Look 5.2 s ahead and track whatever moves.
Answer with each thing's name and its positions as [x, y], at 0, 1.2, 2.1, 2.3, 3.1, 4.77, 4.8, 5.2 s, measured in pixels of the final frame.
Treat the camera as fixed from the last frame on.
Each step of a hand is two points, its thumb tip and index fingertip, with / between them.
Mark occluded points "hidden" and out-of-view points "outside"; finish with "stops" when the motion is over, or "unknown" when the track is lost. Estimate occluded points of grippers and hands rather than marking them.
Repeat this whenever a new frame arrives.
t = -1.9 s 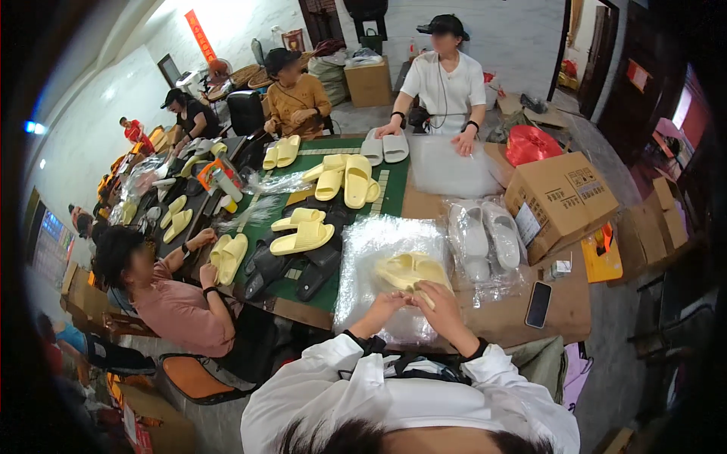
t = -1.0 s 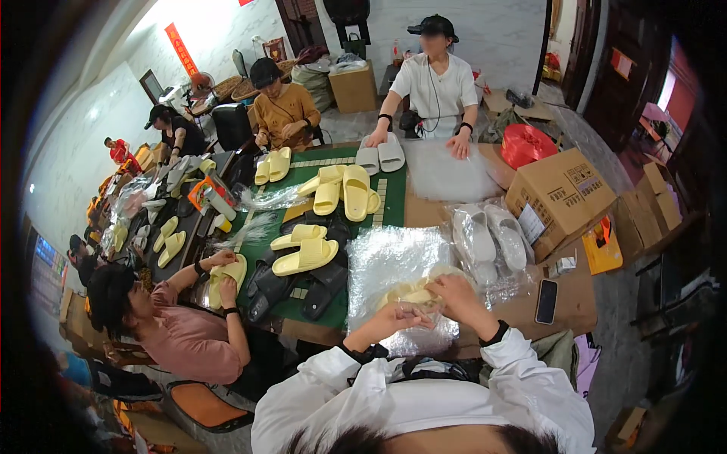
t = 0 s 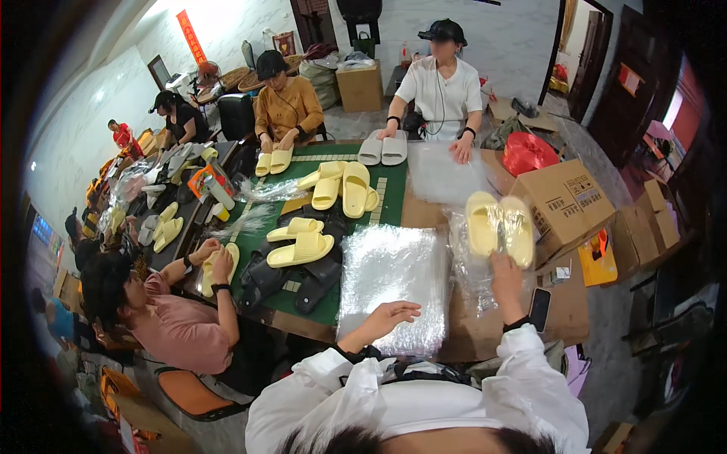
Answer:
pair of yellow slippers: [300, 243] [300, 243] [294, 242] [300, 240] [325, 230] [407, 294] stops
left hand: [411, 315]/[421, 308] [424, 265]/[434, 253] [317, 238]/[299, 222] [312, 237]/[296, 231] [331, 236]/[322, 233] [380, 349]/[392, 336] stops
right hand: [500, 269]/[498, 252] [417, 307]/[427, 265] [355, 308]/[355, 301] [384, 323]/[385, 317] [380, 325]/[398, 301] [432, 293]/[434, 272] [433, 291]/[434, 271] [415, 300]/[413, 296]

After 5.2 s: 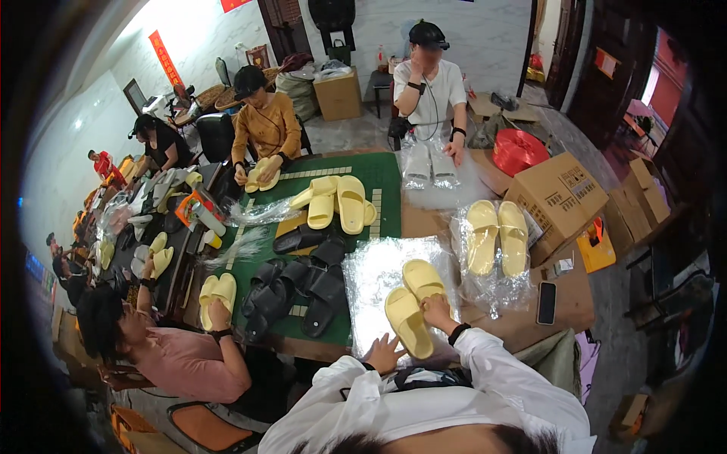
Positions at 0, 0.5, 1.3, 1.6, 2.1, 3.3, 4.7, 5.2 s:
pair of yellow slippers: [417, 306] [419, 307] [409, 294] [402, 300] [436, 338] [445, 356] [457, 332] [431, 315]
right hand: [425, 309]/[422, 306] [419, 312]/[417, 313] [406, 304]/[406, 300] [407, 302]/[403, 297] [444, 335]/[435, 337] [448, 351]/[438, 353] [440, 343]/[442, 336] [423, 333]/[427, 329]

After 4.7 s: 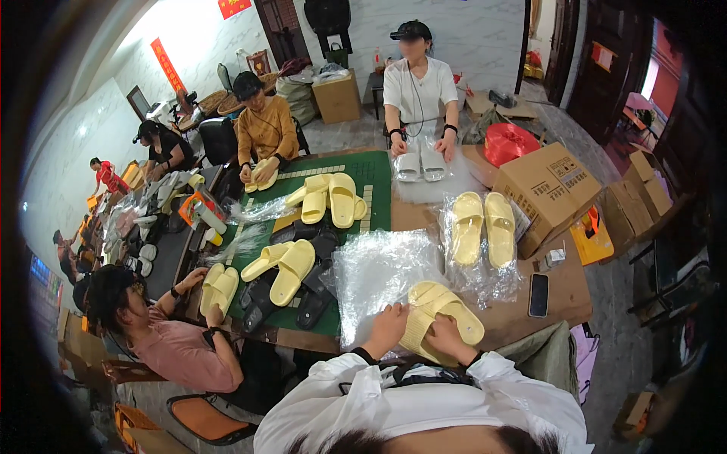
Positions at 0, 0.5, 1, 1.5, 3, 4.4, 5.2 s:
pair of yellow slippers: [441, 321] [415, 303] [378, 302] [368, 301] [411, 294] [463, 220] [490, 204]
clear plastic bag: [384, 286] [390, 287] [383, 291] [374, 295] [400, 299] [472, 240] [491, 224]
left hand: [405, 318]/[407, 308] [419, 333]/[428, 319] [403, 303]/[409, 296] [396, 285]/[400, 278] [371, 324]/[354, 306] [362, 314]/[360, 314] [354, 316]/[342, 312]
right hand: [427, 334]/[429, 327] [411, 323]/[415, 320] [389, 311]/[386, 303] [439, 316]/[443, 309] [434, 284]/[432, 282] [515, 222]/[505, 213] [511, 244]/[499, 249]

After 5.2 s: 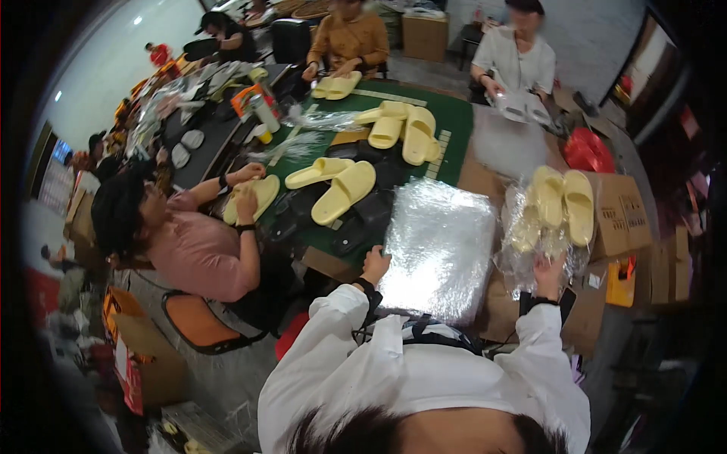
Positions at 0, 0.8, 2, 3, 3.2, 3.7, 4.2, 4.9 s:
pair of yellow slippers: [333, 184] [336, 184] [335, 186] [342, 184] [340, 194] [341, 182] [375, 172] [447, 261]
left hand: [391, 256]/[379, 247] [364, 193]/[341, 185] [343, 177]/[328, 177] [346, 182]/[347, 183] [345, 184]/[347, 183] [346, 177]/[344, 177] [375, 168]/[373, 167] [444, 278]/[449, 276]
right hand: [564, 249]/[551, 248] [447, 285]/[453, 274] [439, 304]/[447, 288] [440, 312]/[447, 297] [436, 311]/[444, 297] [437, 311]/[445, 297] [438, 307]/[443, 295] [464, 271]/[477, 262]

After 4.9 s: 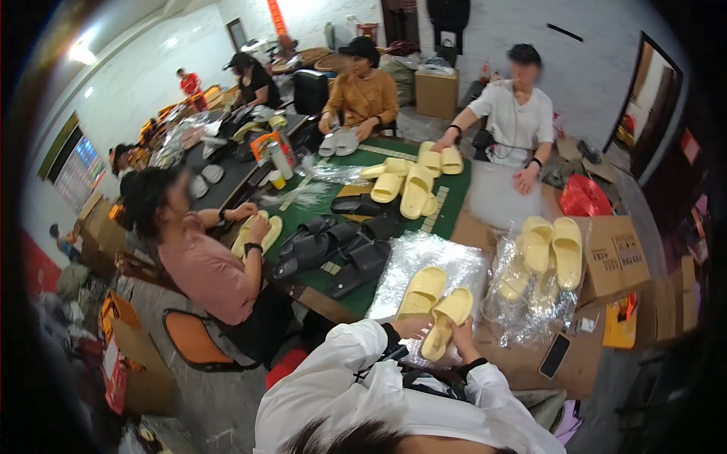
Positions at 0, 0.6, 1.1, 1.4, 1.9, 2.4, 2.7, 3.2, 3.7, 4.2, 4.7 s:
pair of yellow slippers: [434, 310] [437, 302] [436, 302] [441, 302] [447, 311] [450, 334] [445, 338] [432, 349] [439, 350] [469, 344] [448, 330]
left hand: [432, 326]/[437, 325] [438, 343]/[444, 339] [416, 359]/[425, 353] [411, 359]/[421, 353] [407, 361]/[422, 354] [414, 351]/[422, 337] [414, 331]/[424, 321] [416, 323]/[421, 311] [408, 313]/[424, 297] [429, 334]/[449, 319] [434, 343]/[455, 329]
right hand: [451, 319]/[465, 312] [463, 310]/[474, 300] [429, 311]/[434, 300] [430, 308]/[440, 301] [450, 315]/[450, 313] [460, 338]/[456, 333] [458, 342]/[450, 337] [446, 351]/[436, 349] [449, 349]/[441, 347] [462, 343]/[463, 344] [439, 349]/[444, 341]

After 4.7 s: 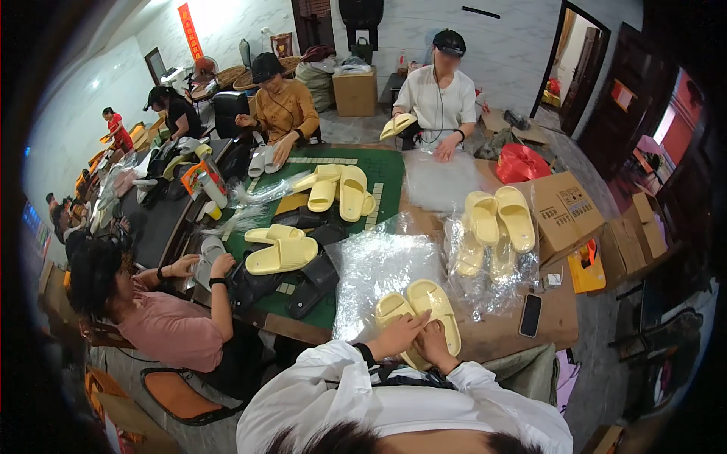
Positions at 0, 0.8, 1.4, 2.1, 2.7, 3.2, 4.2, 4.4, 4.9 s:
pair of yellow slippers: [418, 320] [411, 298] [412, 299] [416, 300] [407, 294] [390, 296] [390, 292] [387, 293] [391, 283]
clear plastic bag: [386, 279] [394, 289] [399, 290] [400, 292] [399, 291] [390, 295] stops
left hand: [409, 336]/[424, 317] [413, 352]/[432, 334] [387, 321]/[378, 298] [390, 324]/[384, 304] [392, 336]/[373, 307] [383, 332]/[384, 323] [383, 327]/[386, 322] [380, 326]/[383, 322] [384, 331]/[385, 323]
right hand: [415, 340]/[417, 332] [408, 328]/[412, 320] [409, 313]/[415, 310] [404, 301]/[415, 296] [397, 299]/[406, 294] [386, 338]/[399, 315] [398, 339]/[403, 338] [397, 339]/[401, 340] [403, 332]/[405, 330]

